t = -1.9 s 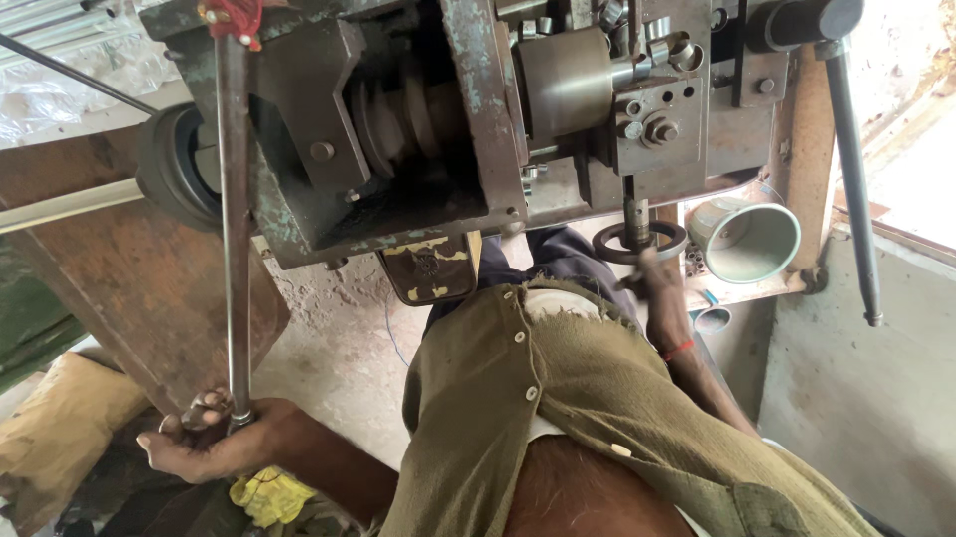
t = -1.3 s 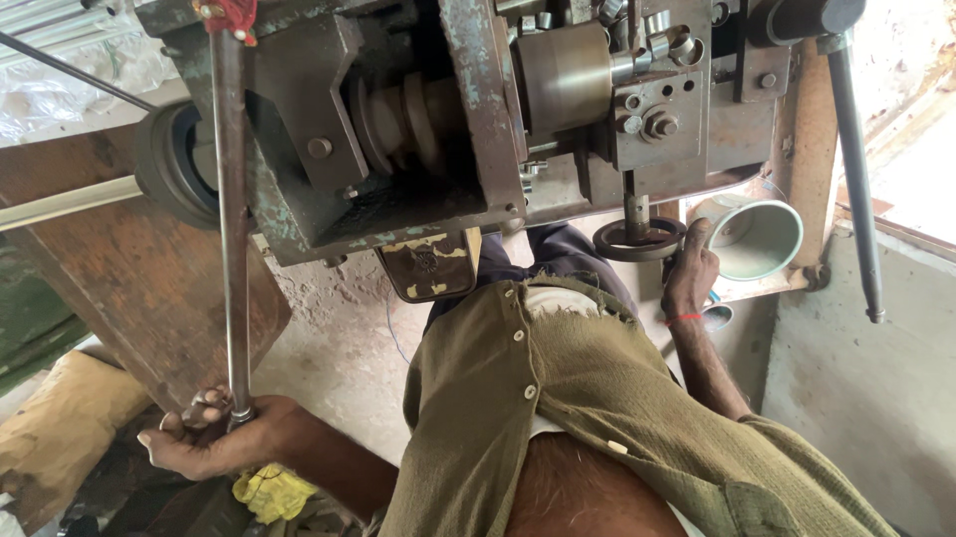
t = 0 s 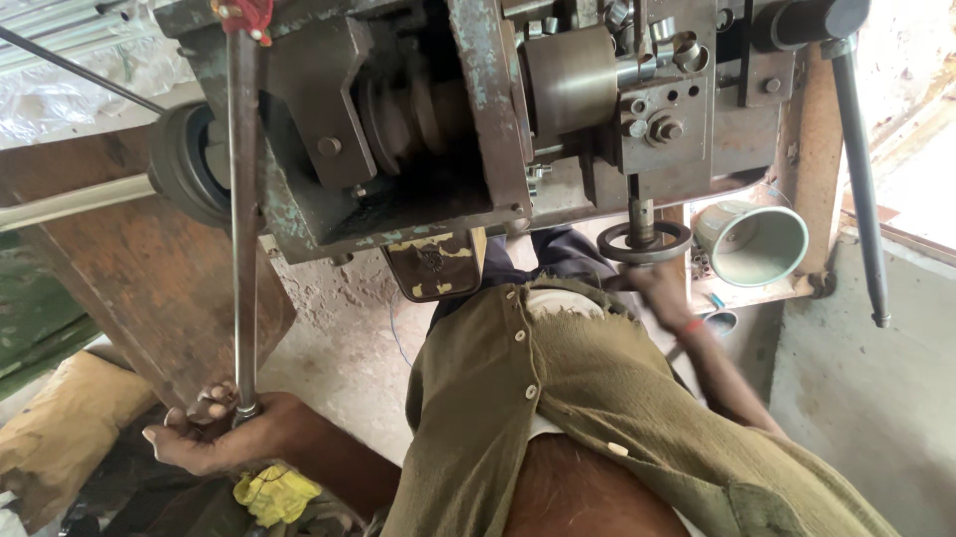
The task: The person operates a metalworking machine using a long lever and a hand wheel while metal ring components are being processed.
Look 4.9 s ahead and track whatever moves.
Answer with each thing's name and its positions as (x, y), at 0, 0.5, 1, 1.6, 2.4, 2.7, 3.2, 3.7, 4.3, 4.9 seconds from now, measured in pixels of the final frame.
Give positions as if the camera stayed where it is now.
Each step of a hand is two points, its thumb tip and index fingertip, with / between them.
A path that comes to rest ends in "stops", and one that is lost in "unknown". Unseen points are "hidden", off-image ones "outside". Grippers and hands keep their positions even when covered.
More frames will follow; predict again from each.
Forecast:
left hand: (182, 429)/(152, 424) (143, 446)/(174, 416) (147, 446)/(178, 416) (161, 443)/(167, 418) (143, 449)/(175, 420) (144, 451)/(174, 419) (146, 445)/(179, 415) (149, 441)/(178, 413) (165, 448)/(183, 417) (143, 447)/(179, 419)
right hand: (622, 261)/(619, 255) (671, 243)/(645, 246) (708, 226)/(665, 236) (628, 240)/(627, 248) (630, 263)/(624, 252) (611, 255)/(609, 254) (709, 229)/(665, 232) (613, 252)/(611, 253) (615, 249)/(613, 253) (632, 250)/(627, 244)

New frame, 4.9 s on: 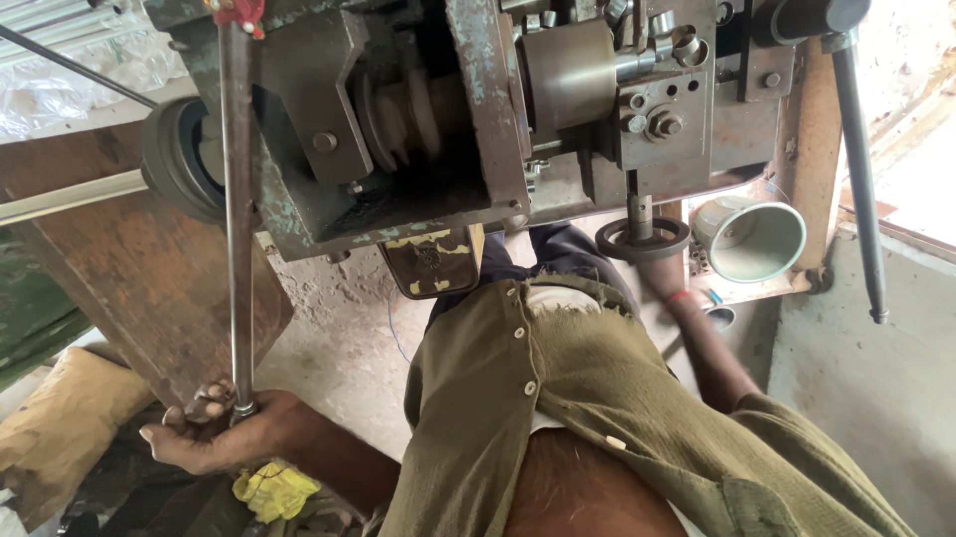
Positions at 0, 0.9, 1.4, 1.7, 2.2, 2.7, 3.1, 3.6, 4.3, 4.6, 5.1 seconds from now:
left hand: (141, 441)/(177, 413) (150, 444)/(177, 412) (181, 423)/(141, 417) (155, 442)/(179, 412) (146, 441)/(179, 410) (146, 442)/(177, 413) (148, 441)/(174, 411) (147, 438)/(177, 411) (155, 441)/(180, 412) (159, 432)/(167, 414) (145, 440)/(177, 412)
right hand: (632, 246)/(627, 239) (711, 223)/(665, 250) (647, 237)/(642, 234) (612, 256)/(608, 253) (650, 256)/(642, 244) (690, 234)/(656, 238) (714, 224)/(664, 235) (607, 242)/(608, 243) (626, 248)/(621, 248) (659, 253)/(651, 238) (701, 233)/(665, 231)

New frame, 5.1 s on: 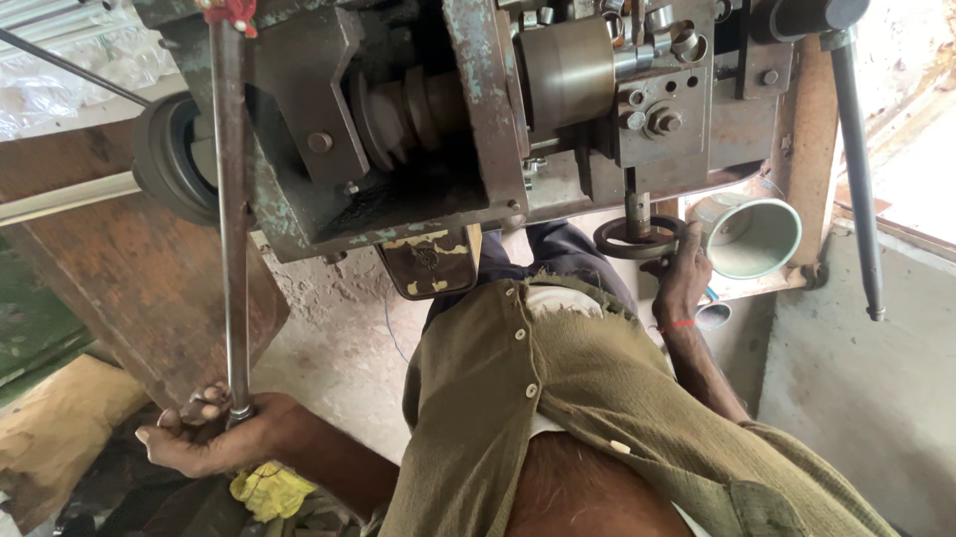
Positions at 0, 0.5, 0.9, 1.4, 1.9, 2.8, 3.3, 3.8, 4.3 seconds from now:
left hand: (139, 443)/(171, 414) (146, 449)/(171, 412) (165, 433)/(164, 414) (159, 443)/(189, 414) (140, 444)/(171, 416) (150, 443)/(164, 419) (136, 440)/(172, 415) (183, 439)/(154, 428) (133, 442)/(168, 415)
right hand: (699, 231)/(662, 228) (715, 223)/(666, 252) (609, 240)/(609, 235) (622, 237)/(619, 234) (638, 243)/(635, 232) (714, 223)/(662, 245) (626, 236)/(621, 238) (633, 239)/(621, 237) (624, 244)/(627, 237)

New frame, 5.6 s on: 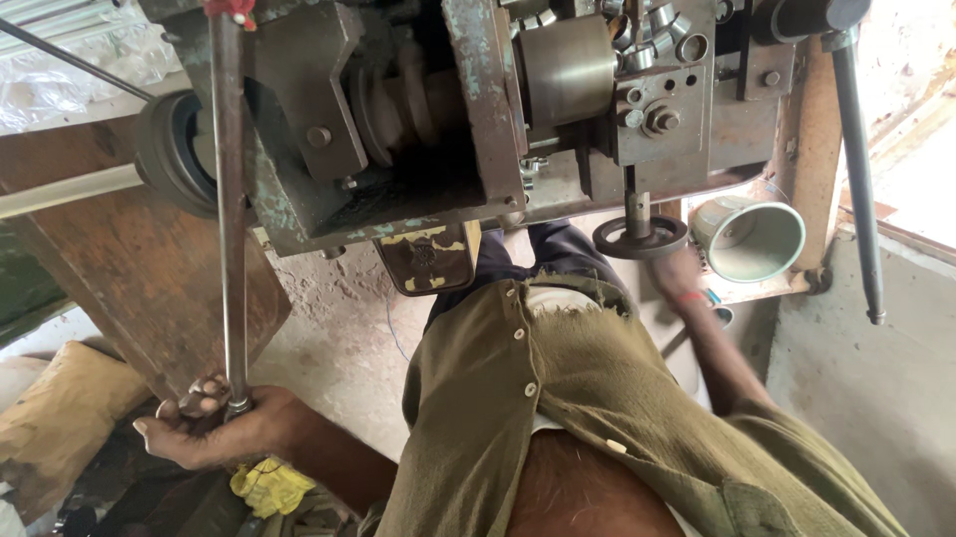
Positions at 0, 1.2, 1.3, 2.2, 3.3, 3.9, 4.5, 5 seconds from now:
left hand: (153, 426)/(167, 406) (134, 437)/(169, 413) (135, 438)/(169, 411) (144, 441)/(159, 409) (143, 441)/(173, 408) (140, 439)/(172, 408) (145, 439)/(176, 409) (173, 437)/(180, 406)
right hand: (642, 237)/(636, 234) (640, 248)/(628, 259) (680, 233)/(653, 243) (606, 234)/(604, 239) (613, 246)/(616, 246) (714, 223)/(664, 234) (604, 240)/(603, 250) (626, 242)/(624, 236)

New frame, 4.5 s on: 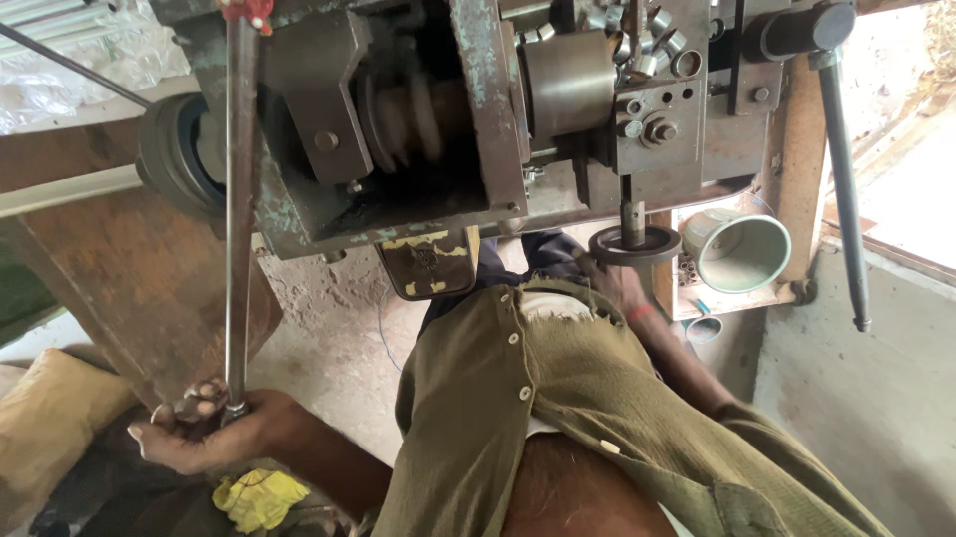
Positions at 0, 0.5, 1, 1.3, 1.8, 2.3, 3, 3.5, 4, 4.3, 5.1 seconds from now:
left hand: (136, 442)/(168, 412) (165, 440)/(173, 410) (133, 443)/(165, 408) (131, 445)/(165, 407) (134, 438)/(168, 409) (157, 430)/(160, 416) (219, 396)/(158, 431) (182, 406)/(143, 418) (163, 430)/(138, 412) (135, 440)/(170, 407) (162, 431)/(142, 415)
right hand: (594, 250)/(593, 260) (616, 252)/(614, 247) (649, 254)/(637, 246) (624, 259)/(614, 265) (706, 229)/(657, 241) (619, 250)/(605, 271) (627, 247)/(622, 245) (618, 251)/(620, 247) (698, 232)/(654, 237) (704, 228)/(656, 245) (617, 272)/(609, 280)

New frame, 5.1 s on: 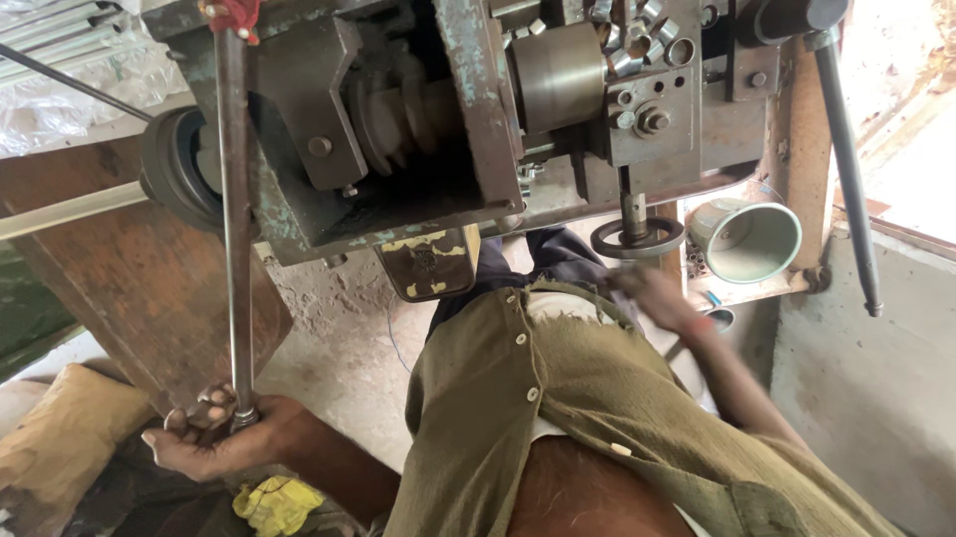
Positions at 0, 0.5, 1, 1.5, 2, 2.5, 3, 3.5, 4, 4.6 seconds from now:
left hand: (174, 435)/(155, 420) (151, 443)/(170, 411) (145, 445)/(174, 414) (175, 425)/(162, 419) (180, 422)/(169, 417) (195, 426)/(181, 420) (147, 444)/(174, 414) stops
right hand: (624, 266)/(616, 274) (609, 258)/(604, 257) (657, 242)/(643, 253) (712, 223)/(667, 261) (607, 242)/(607, 242) (624, 243)/(623, 240) (640, 244)/(638, 243) (705, 228)/(662, 231) (709, 221)/(669, 254) (644, 265)/(633, 268)

